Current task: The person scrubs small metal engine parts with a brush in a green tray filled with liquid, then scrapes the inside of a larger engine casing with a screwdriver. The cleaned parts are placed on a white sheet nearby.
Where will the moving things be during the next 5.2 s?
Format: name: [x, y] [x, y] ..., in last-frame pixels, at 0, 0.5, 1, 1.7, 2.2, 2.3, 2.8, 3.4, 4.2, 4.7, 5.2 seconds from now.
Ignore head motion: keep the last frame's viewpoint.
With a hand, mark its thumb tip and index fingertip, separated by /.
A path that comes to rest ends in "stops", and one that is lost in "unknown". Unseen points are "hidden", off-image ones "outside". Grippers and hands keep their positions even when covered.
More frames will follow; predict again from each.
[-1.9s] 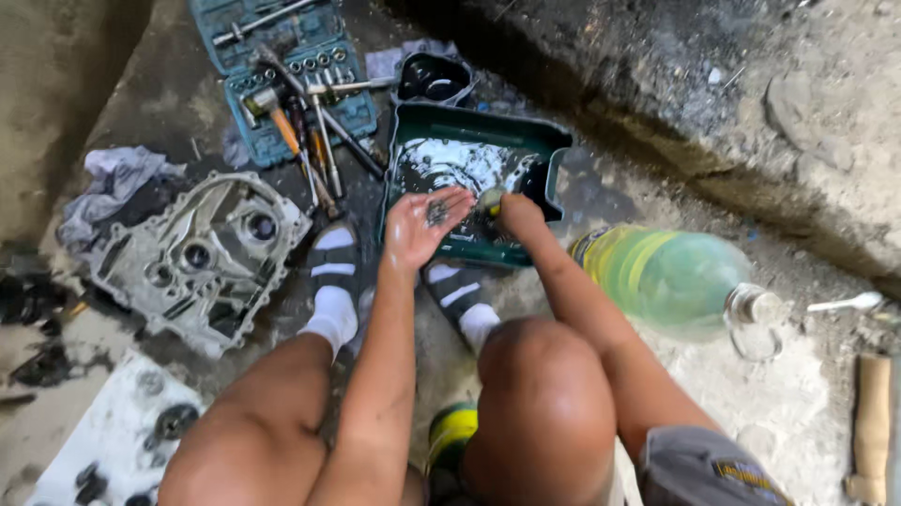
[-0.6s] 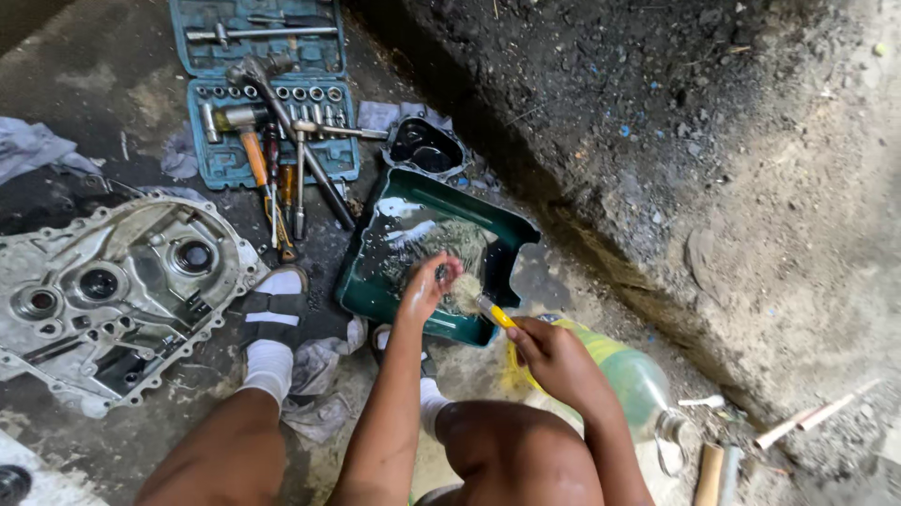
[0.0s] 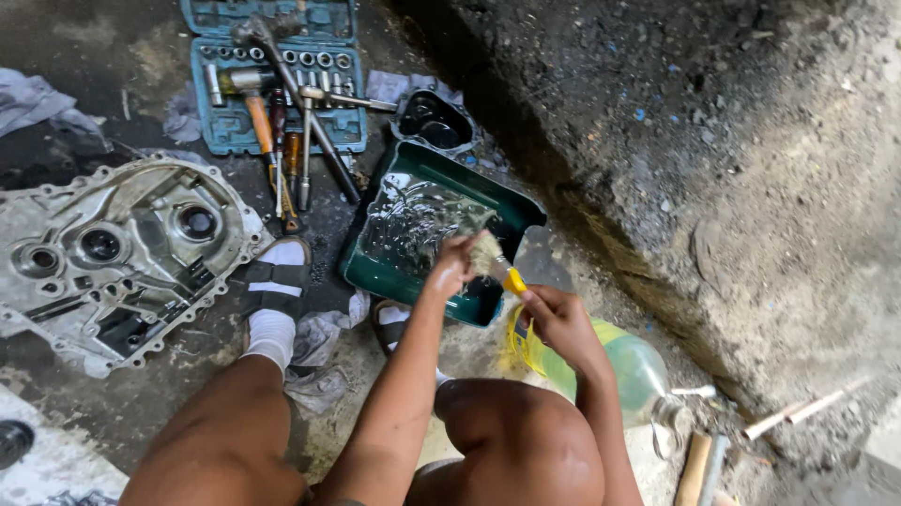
yellow-handled paintbrush: [508, 274] [482, 251] [477, 255] [519, 297] [507, 287] [507, 283] [480, 249] [470, 248] [498, 280] [502, 262] [474, 247]
handful of small metal bolts: hidden hidden [416, 264] [471, 259] [458, 260] [455, 261] [442, 263] hidden hidden hidden hidden
left hand: [488, 220]/[485, 242] [422, 223]/[430, 236] [418, 225]/[426, 239] [479, 229]/[489, 242] [481, 229]/[479, 245] [482, 230]/[484, 238] [452, 237]/[459, 249] [436, 238]/[441, 255] [469, 219]/[470, 240] [466, 220]/[461, 246] [445, 216]/[446, 244]
right hand: [526, 296]/[516, 301] [474, 256]/[477, 242] [471, 256]/[474, 255] [538, 319]/[531, 305] [521, 307]/[513, 296] [519, 302]/[512, 293] [474, 238]/[478, 225] [468, 253]/[472, 257] [518, 303]/[510, 293] [519, 278]/[512, 278] [463, 258]/[469, 256]

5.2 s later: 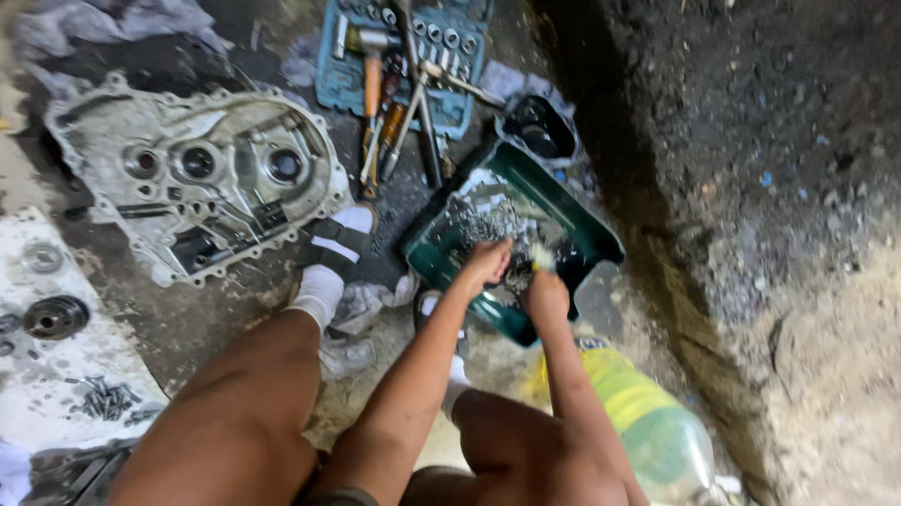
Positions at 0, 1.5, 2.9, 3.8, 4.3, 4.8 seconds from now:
yellow-handled paintbrush: [541, 267] [552, 270] [569, 315] [546, 259] [558, 297] [586, 319]
handful of small metal bolts: hidden hidden hidden [490, 257] [500, 264] [527, 265]
left hand: [521, 227]/[513, 256] [520, 236]/[521, 258] [549, 246]/[539, 276] [501, 225]/[508, 240] [512, 234]/[522, 253] [545, 237]/[554, 249]
right hand: [527, 275]/[532, 274] [555, 272]/[560, 264] [582, 339]/[572, 333] [539, 264]/[540, 260] [569, 311]/[561, 316] [598, 350]/[593, 332]

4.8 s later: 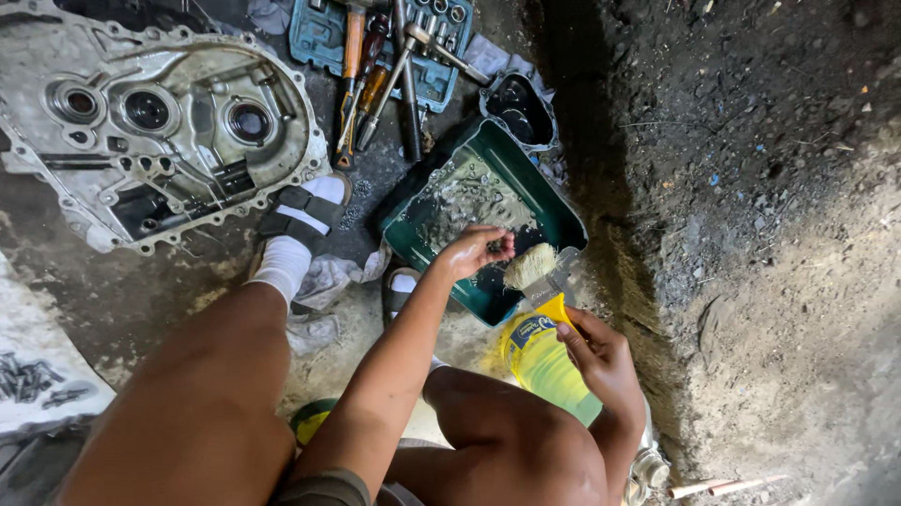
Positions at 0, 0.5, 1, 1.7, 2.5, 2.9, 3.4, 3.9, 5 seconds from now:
yellow-handled paintbrush: [550, 301] [559, 302] [564, 301] [552, 274] [503, 243] [505, 242] [497, 244] [553, 301] [558, 307]
handful of small metal bolts: [496, 246] [491, 247] [495, 250] [472, 247] [447, 243] [447, 244] [455, 243] [487, 244] [503, 248]
left hand: [515, 220]/[522, 232] [511, 223]/[531, 239] [516, 228]/[529, 239] [507, 209]/[497, 237] [460, 208]/[462, 229] [459, 212]/[464, 231] [468, 215]/[476, 222] [503, 218]/[507, 231] [514, 209]/[513, 227]
right hand: [561, 330]/[556, 313] [571, 332]/[566, 315] [577, 333]/[575, 315] [561, 294]/[555, 285] [488, 253]/[505, 219] [494, 241]/[499, 228] [498, 245]/[492, 232] [574, 319]/[553, 298] [580, 326]/[564, 303]

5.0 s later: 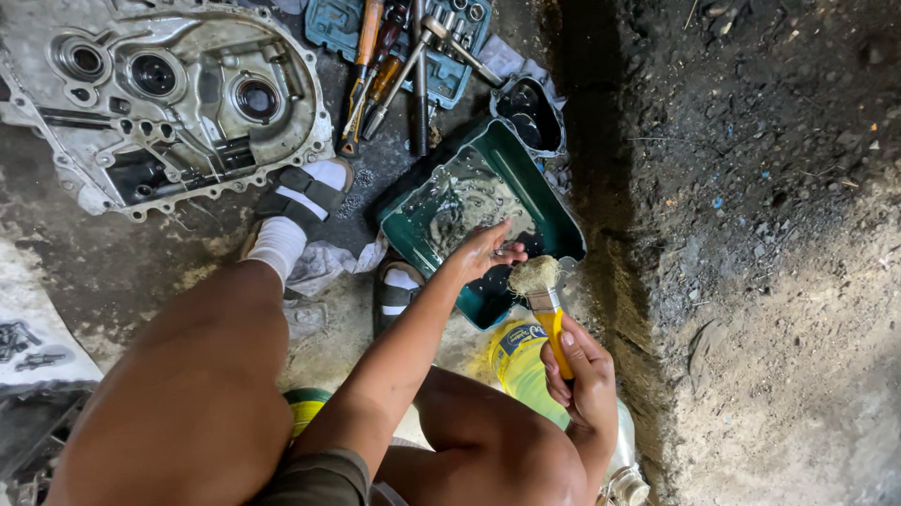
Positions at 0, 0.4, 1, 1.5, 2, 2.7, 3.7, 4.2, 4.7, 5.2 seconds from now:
yellow-handled paintbrush: [549, 315] [552, 314] [550, 308] [508, 259] [530, 281] [545, 299] [525, 275] [507, 277] [482, 281] [490, 280]
handful of small metal bolts: [500, 252] [500, 253] [499, 255] [480, 243] [462, 232] hidden hidden hidden hidden hidden
left hand: [514, 214]/[511, 231] [526, 219]/[500, 241] [536, 226]/[529, 252] [482, 204]/[490, 218] [473, 204]/[490, 215] [516, 210]/[496, 236] [468, 203]/[465, 229] [456, 208]/[440, 239] [513, 273]/[478, 298] [471, 256]/[442, 261]
right hand: [570, 335]/[555, 311] [571, 337]/[557, 311] [571, 329]/[554, 305] [502, 256]/[508, 246] [543, 300]/[530, 279] [560, 325]/[552, 298] [521, 281]/[521, 274] [501, 292]/[506, 280] [476, 300]/[485, 288] [484, 305]/[492, 292]

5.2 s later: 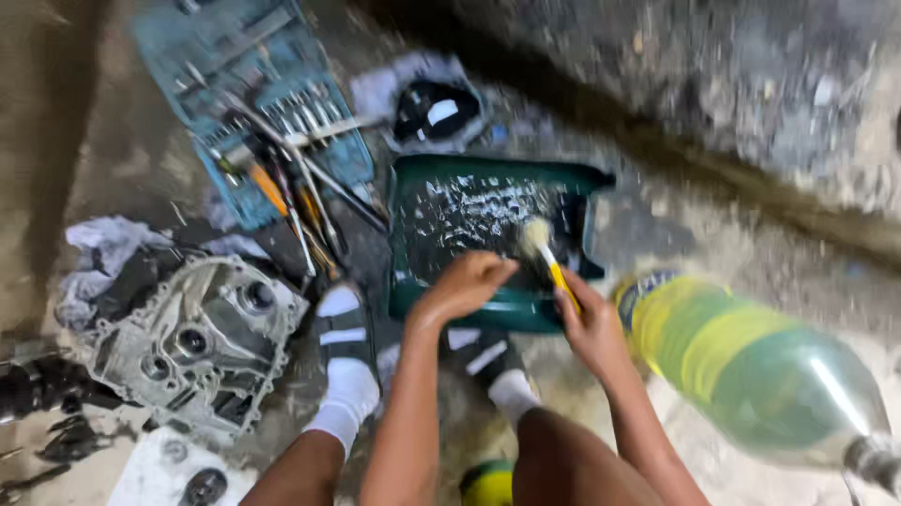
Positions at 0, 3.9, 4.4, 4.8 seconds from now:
left hand: [508, 260]/[493, 282] [188, 465]/[169, 473] [192, 455]/[192, 455] [153, 470]/[154, 472]

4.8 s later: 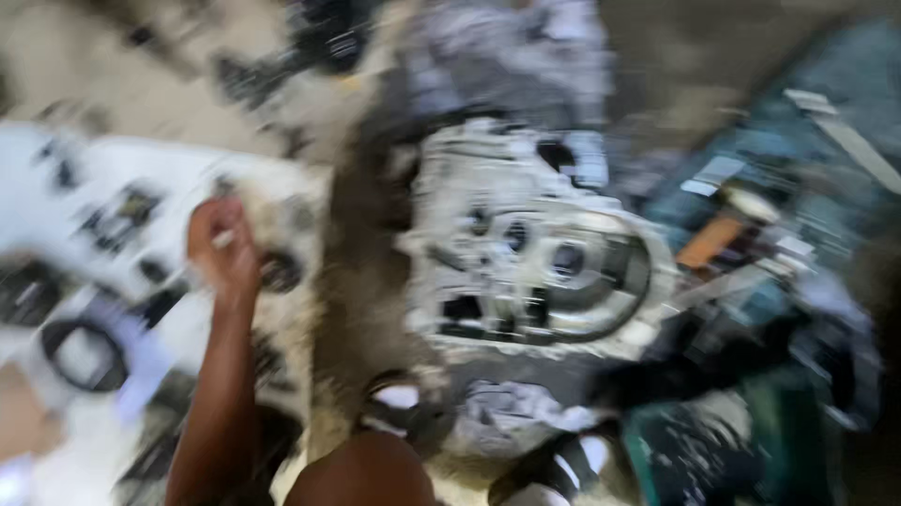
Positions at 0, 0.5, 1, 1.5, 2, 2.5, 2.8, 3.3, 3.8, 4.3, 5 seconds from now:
small oily metal engine cover: hidden [867, 383] [867, 383] [867, 383] [867, 383] [867, 383] [867, 383] [867, 383] [867, 383] [867, 383] outside
left hand: [237, 200]/[236, 202] [724, 371]/[744, 331] outside outside outside outside outside/[815, 480] outside/[798, 500] [793, 382]/[792, 354] [792, 312]/[766, 283] outside

